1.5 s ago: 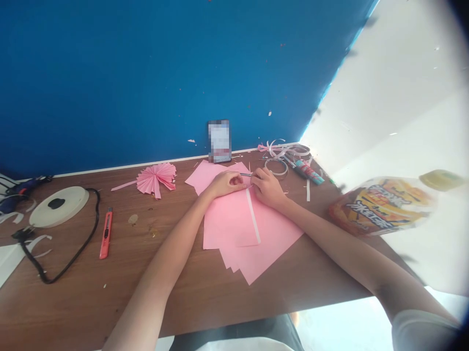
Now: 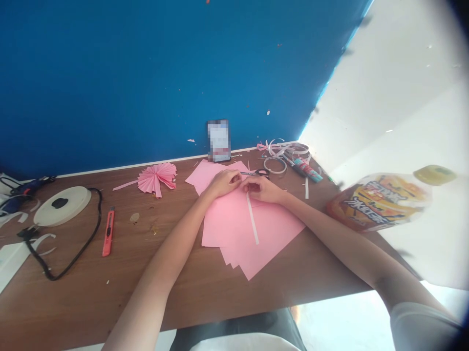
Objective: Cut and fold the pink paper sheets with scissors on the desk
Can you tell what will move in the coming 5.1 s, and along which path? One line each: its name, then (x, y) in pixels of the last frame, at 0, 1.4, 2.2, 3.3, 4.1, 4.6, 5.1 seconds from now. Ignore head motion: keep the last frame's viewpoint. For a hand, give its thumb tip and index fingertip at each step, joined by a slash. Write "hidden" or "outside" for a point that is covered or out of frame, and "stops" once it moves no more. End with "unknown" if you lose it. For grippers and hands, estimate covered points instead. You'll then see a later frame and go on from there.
black-handled scissors: (256, 174) (256, 174) (256, 174) (256, 174) (246, 175) (245, 175) (250, 175)
white tape backing strip: (252, 216) (256, 208) (270, 194) (251, 181) (211, 155) (193, 158) (190, 161)
left hand: (240, 182)/(240, 183) (240, 182)/(239, 183) (240, 181)/(239, 182) (243, 184)/(244, 171) (200, 152)/(211, 156) (181, 154)/(188, 152) (207, 166)/(211, 166)
right hand: (253, 194)/(242, 191) (259, 187)/(262, 189) (266, 179)/(274, 181) (256, 172)/(256, 173) (256, 175)/(252, 177) (255, 177)/(251, 178) (258, 179)/(252, 177)

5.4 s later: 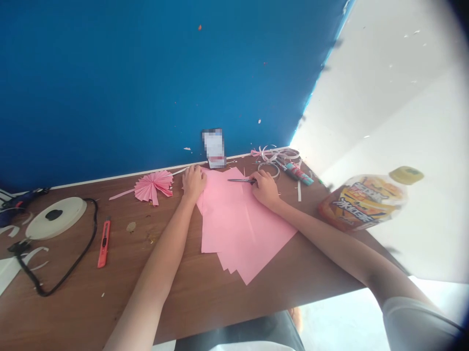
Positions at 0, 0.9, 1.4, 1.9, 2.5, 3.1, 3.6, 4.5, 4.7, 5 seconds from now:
black-handled scissors: (246, 180) (247, 178) (247, 177) (250, 171) (249, 169) (253, 177) (246, 182) (261, 170) stops
small pink paper sheet: (207, 179) (210, 180) (201, 181) (196, 175) hidden (226, 210) (236, 206) (242, 175) (243, 177) (229, 160)
left hand: (203, 173)/(203, 173) (207, 175)/(200, 169) (200, 173)/(196, 169) (195, 164)/(194, 147) (201, 163)/(200, 145) (228, 189)/(236, 173) (234, 185)/(238, 159) (237, 183)/(236, 179) (235, 180)/(236, 177) (225, 171)/(222, 167)
right hand: (258, 184)/(250, 180) (255, 183)/(252, 179) (255, 181)/(251, 173) (258, 176)/(253, 165) (258, 176)/(252, 164) (248, 178)/(251, 172) (243, 189)/(243, 176) (256, 172)/(262, 167) (256, 172)/(260, 165) (253, 174)/(256, 165)

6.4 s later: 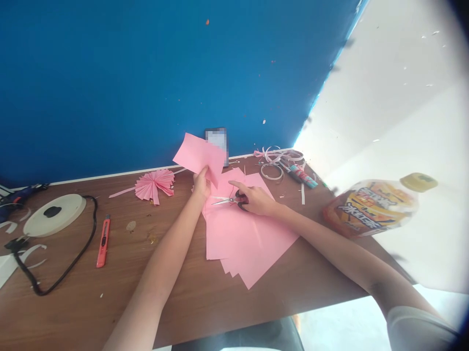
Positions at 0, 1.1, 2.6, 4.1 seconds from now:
black-handled scissors: (232, 200) (263, 173) (248, 179) (248, 181)
small pink paper sheet: (201, 158) (218, 162) (214, 159) (213, 160)
right hand: (244, 204)/(230, 183) (259, 174)/(262, 168) (247, 189)/(244, 181) (245, 188)/(243, 183)

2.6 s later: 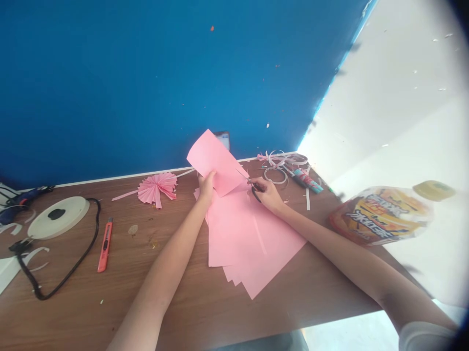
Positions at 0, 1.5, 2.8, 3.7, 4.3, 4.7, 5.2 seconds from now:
small pink paper sheet: (217, 163) (217, 164) (217, 164) (220, 163) (223, 166) (227, 167) (229, 169)
left hand: (214, 171)/(208, 170) (214, 171)/(210, 169) (219, 172)/(211, 167) (222, 173)/(211, 166) (226, 175)/(220, 168) (229, 177)/(224, 170) (230, 178)/(224, 169)

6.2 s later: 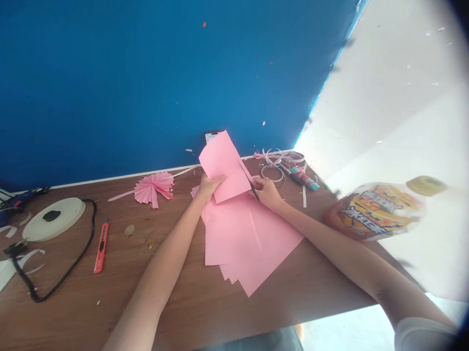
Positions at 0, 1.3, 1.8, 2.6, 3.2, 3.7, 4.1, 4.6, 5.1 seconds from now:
small pink paper sheet: (225, 168) (223, 168) (223, 171) (228, 174) (229, 176) (230, 176) (230, 176) (231, 178) (232, 181)

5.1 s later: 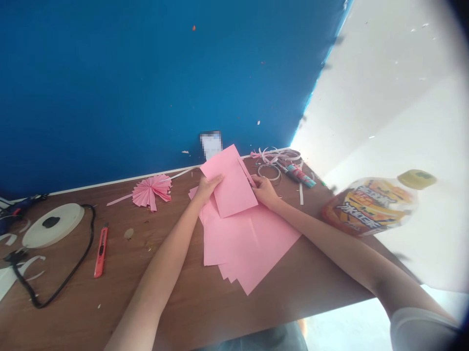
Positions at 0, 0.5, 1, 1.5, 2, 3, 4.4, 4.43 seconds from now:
small pink paper sheet: (229, 181) (231, 188) (232, 189) (233, 189) (234, 189) (233, 190) (239, 195) (239, 195)
left hand: (223, 177)/(220, 169) (227, 181)/(225, 175) (228, 183)/(227, 178) (228, 183)/(227, 177) (217, 172)/(221, 175) (222, 175)/(224, 179) (227, 181)/(230, 181) (227, 181)/(230, 181)

